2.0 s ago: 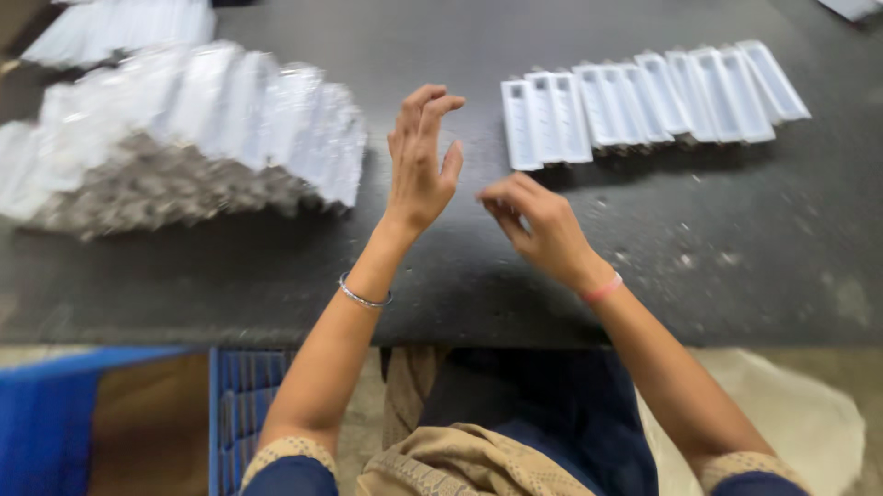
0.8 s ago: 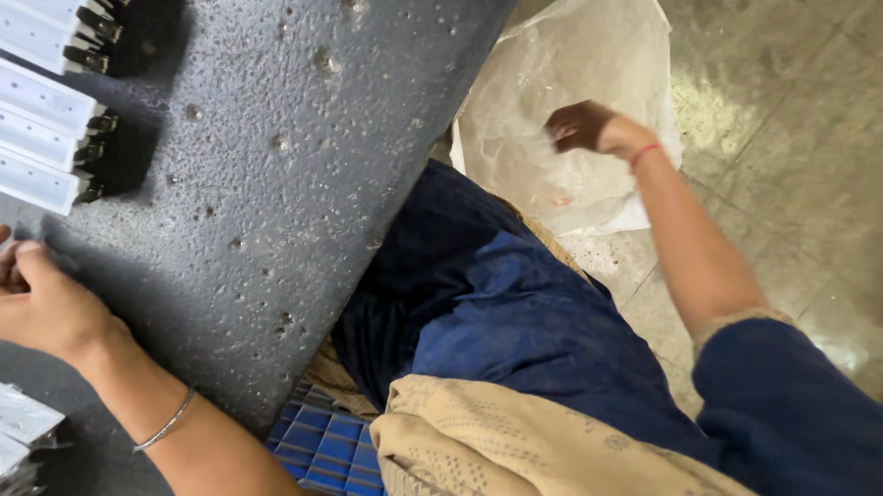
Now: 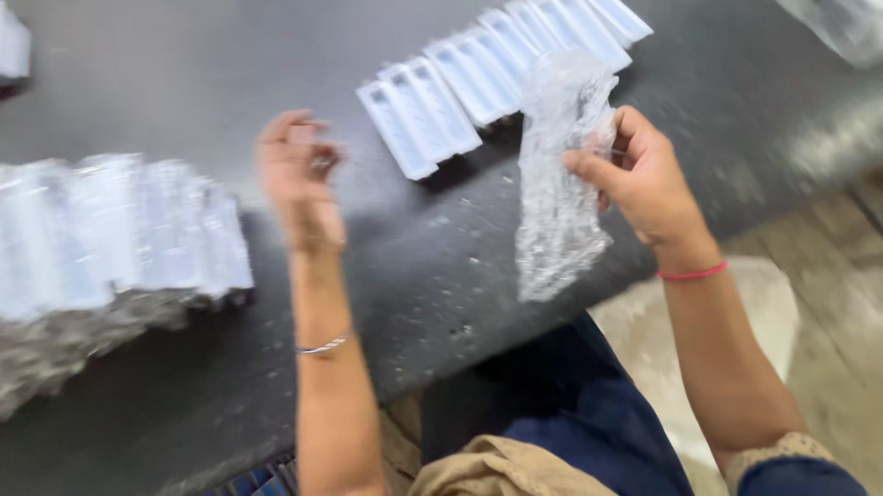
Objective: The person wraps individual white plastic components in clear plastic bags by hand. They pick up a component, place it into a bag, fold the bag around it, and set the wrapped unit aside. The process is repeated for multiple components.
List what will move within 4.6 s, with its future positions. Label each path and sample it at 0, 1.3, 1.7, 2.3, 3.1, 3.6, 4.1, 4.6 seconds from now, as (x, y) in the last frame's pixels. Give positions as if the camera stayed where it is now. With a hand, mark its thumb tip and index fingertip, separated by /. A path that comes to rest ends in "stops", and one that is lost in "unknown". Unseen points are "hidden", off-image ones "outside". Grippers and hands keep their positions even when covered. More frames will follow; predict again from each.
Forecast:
clear plastic bag: (563, 179) hidden hidden (745, 323) (366, 124) (393, 122) (371, 113) (355, 136)
right hand: (570, 159)/(595, 150) (621, 326)/(617, 312) (579, 347)/(575, 341) (796, 335)/(793, 323) (413, 86)/(414, 72) (480, 41)/(466, 70) (425, 94)/(437, 81) (381, 158)/(363, 107)

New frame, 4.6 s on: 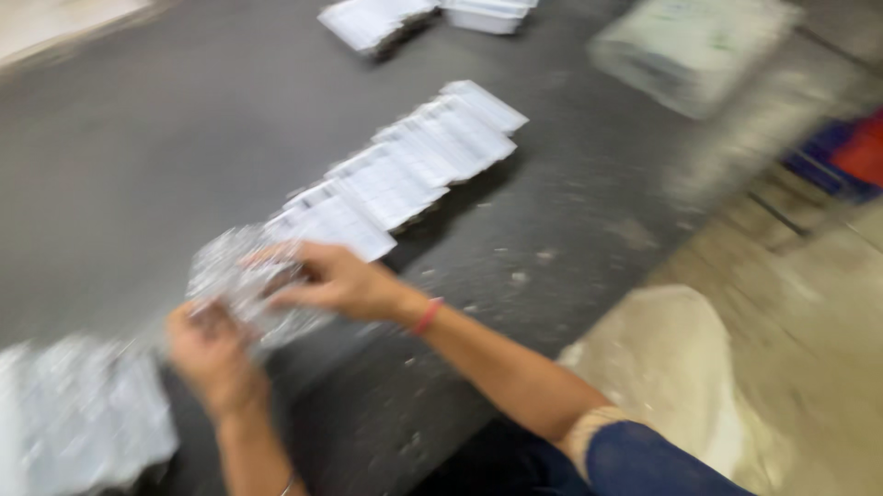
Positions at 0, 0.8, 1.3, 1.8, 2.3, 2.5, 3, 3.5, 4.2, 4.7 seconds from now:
clear plastic bag: (251, 282) (279, 263) (267, 304) (228, 287) (196, 284) (191, 278) (178, 297) (241, 287) (255, 292) (327, 369)
white rectangular plastic housing: (305, 256) (305, 256) (305, 256) (305, 256) (305, 256) (308, 248) (305, 256) (266, 274) (243, 298) (316, 380)
left hand: (215, 297)/(215, 304) (245, 314)/(234, 289) (214, 292)/(215, 294) (296, 295)/(242, 270) (223, 309)/(204, 302) (214, 304)/(217, 290) (223, 306)/(204, 263) (302, 298)/(279, 251) (314, 292)/(274, 246) (320, 346)/(295, 301)
right hand: (275, 308)/(249, 259) (319, 289)/(291, 197) (317, 320)/(268, 236) (304, 313)/(250, 239) (305, 291)/(291, 256) (327, 286)/(318, 252) (340, 229)/(321, 222) (309, 261)/(304, 251) (334, 304)/(314, 292) (357, 322)/(337, 317)

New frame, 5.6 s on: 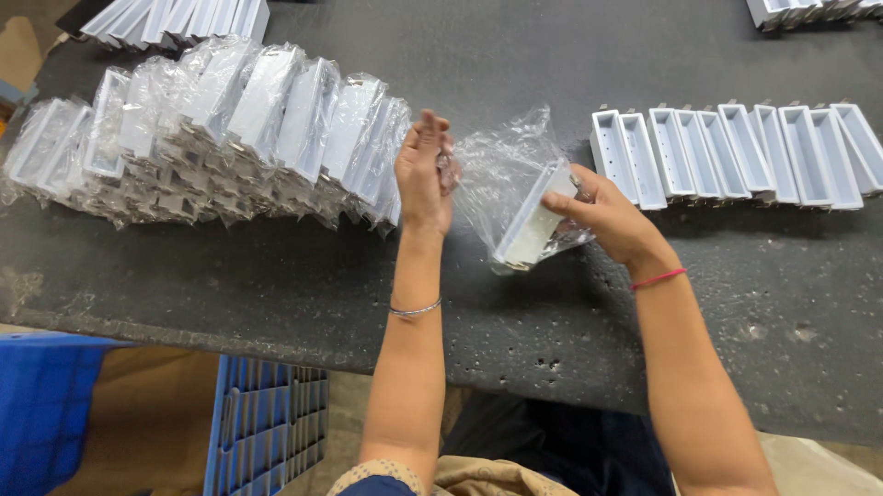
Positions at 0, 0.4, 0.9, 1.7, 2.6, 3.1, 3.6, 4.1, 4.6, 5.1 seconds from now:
clear plastic bag: (513, 190) (512, 252) (554, 143) (546, 188) (539, 183) (539, 174) (553, 177) (572, 185) (571, 181) (557, 186)
white rectangular plastic housing: (535, 216) (540, 259) (558, 184) (542, 211) (524, 203) (531, 189) (542, 190) (558, 193) (559, 188) (549, 191)
left hand: (433, 118)/(450, 126) (520, 192)/(525, 160) (527, 190)/(518, 146) (544, 189)/(546, 169) (541, 192)/(525, 152) (540, 183)/(525, 154) (544, 192)/(537, 155) (538, 199)/(565, 163) stops
right hand: (547, 197)/(539, 181) (542, 239)/(528, 219) (582, 169)/(572, 153) (556, 198)/(550, 171) (581, 168)/(589, 130) (597, 156)/(587, 145) (571, 177)/(564, 156) (580, 176)/(570, 159) (578, 167)/(563, 164) (572, 179)/(556, 167)

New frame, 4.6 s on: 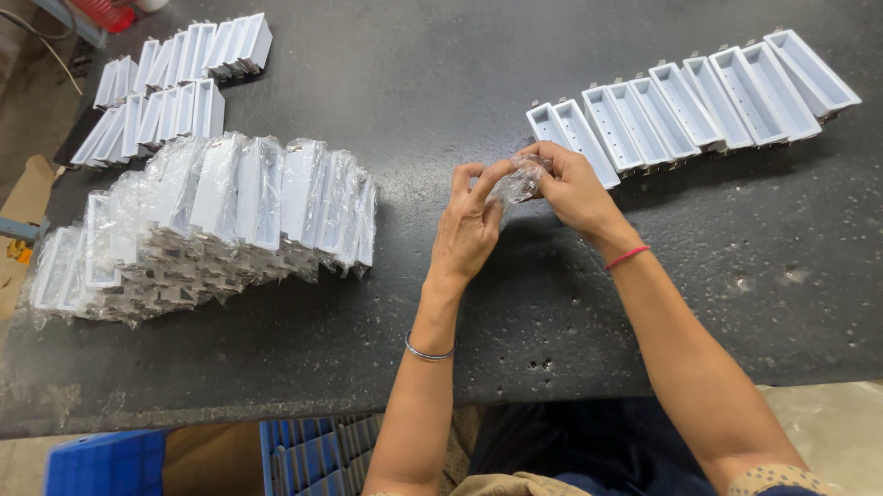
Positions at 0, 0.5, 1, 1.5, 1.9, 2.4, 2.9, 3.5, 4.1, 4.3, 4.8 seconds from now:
clear plastic bag: (515, 183) (499, 192) (509, 193) (497, 190) (504, 196) (509, 196) (522, 199) (457, 190) (404, 195) (381, 231) (381, 231)
white rectangular plastic housing: (505, 193) (492, 199) (505, 198) (494, 196) (501, 202) (507, 200) (520, 203) (456, 192) (404, 195) (381, 231) (381, 231)
left hand: (494, 201)/(511, 163) (494, 200)/(507, 164) (503, 206)/(515, 168) (499, 200)/(506, 164) (508, 210)/(499, 166) (517, 188)/(509, 168) (525, 201)/(516, 185) (467, 205)/(459, 165) (423, 197)/(399, 164) (486, 170)/(479, 130) (483, 161)/(481, 140)
right hand: (524, 165)/(511, 166) (517, 181)/(503, 171) (523, 171)/(514, 168) (515, 177)/(502, 167) (519, 197)/(519, 172) (539, 166)/(522, 160) (533, 189)/(533, 169) (525, 188)/(519, 150) (529, 174)/(517, 154) (519, 183)/(508, 167) (578, 127)/(565, 109)

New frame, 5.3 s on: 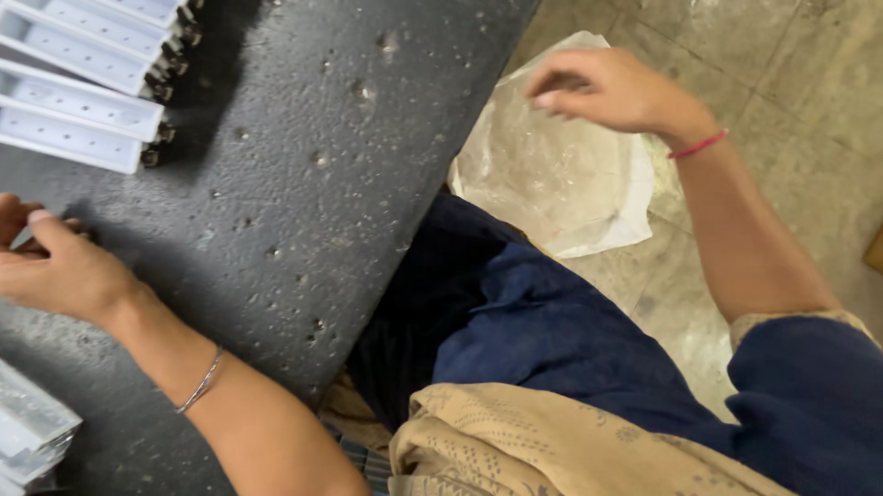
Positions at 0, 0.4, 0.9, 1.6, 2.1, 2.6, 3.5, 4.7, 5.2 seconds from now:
clear plastic bag: hidden hidden (607, 118) (310, 219) (207, 173) outside outside (81, 175) (27, 186)
left hand: (49, 226)/(23, 200) (52, 223)/(61, 213) (22, 232)/outside (225, 164)/(234, 154) (17, 174)/(35, 175) outside outside outside outside
right hand: (545, 107)/(535, 97) (587, 157)/(586, 134) (616, 69)/(608, 67) (249, 195)/(230, 145) (282, 133)/(275, 141) (43, 89)/(112, 91) outside (105, 243)/outside (150, 174)/outside

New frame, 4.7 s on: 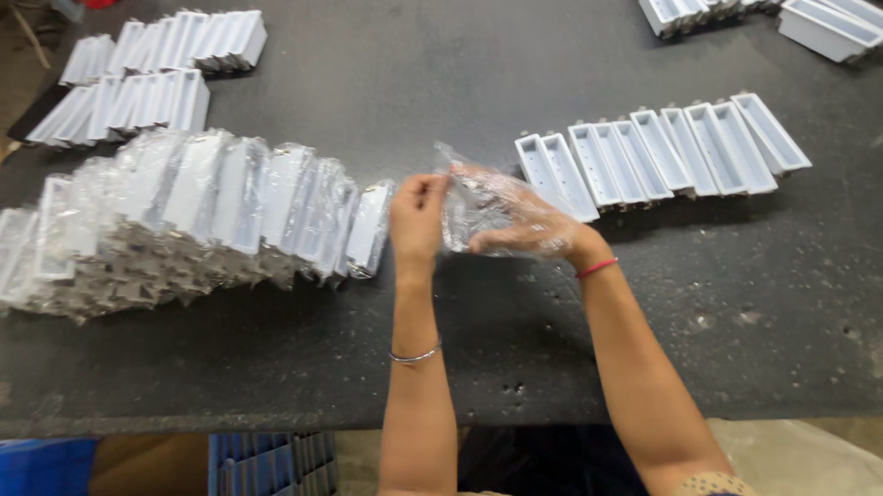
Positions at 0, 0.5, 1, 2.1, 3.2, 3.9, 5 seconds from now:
clear plastic bag: (497, 214) (479, 199) (466, 183) (450, 175) (467, 186) (486, 246) (444, 206)
white rectangular plastic housing: (539, 174) (539, 174) (539, 174) (564, 188) (457, 188) (470, 255) (456, 222)
left hand: (441, 174)/(437, 179) (410, 175)/(401, 176) (475, 193)/(472, 166) (481, 196)/(490, 144) (505, 201)/(510, 150) (472, 207)/(444, 147) (425, 169)/(420, 168)
right hand: (473, 251)/(461, 166) (536, 256)/(508, 167) (538, 202)/(544, 178) (585, 171)/(579, 174) (517, 220)/(501, 205) (509, 257)/(496, 261) (471, 208)/(465, 193)

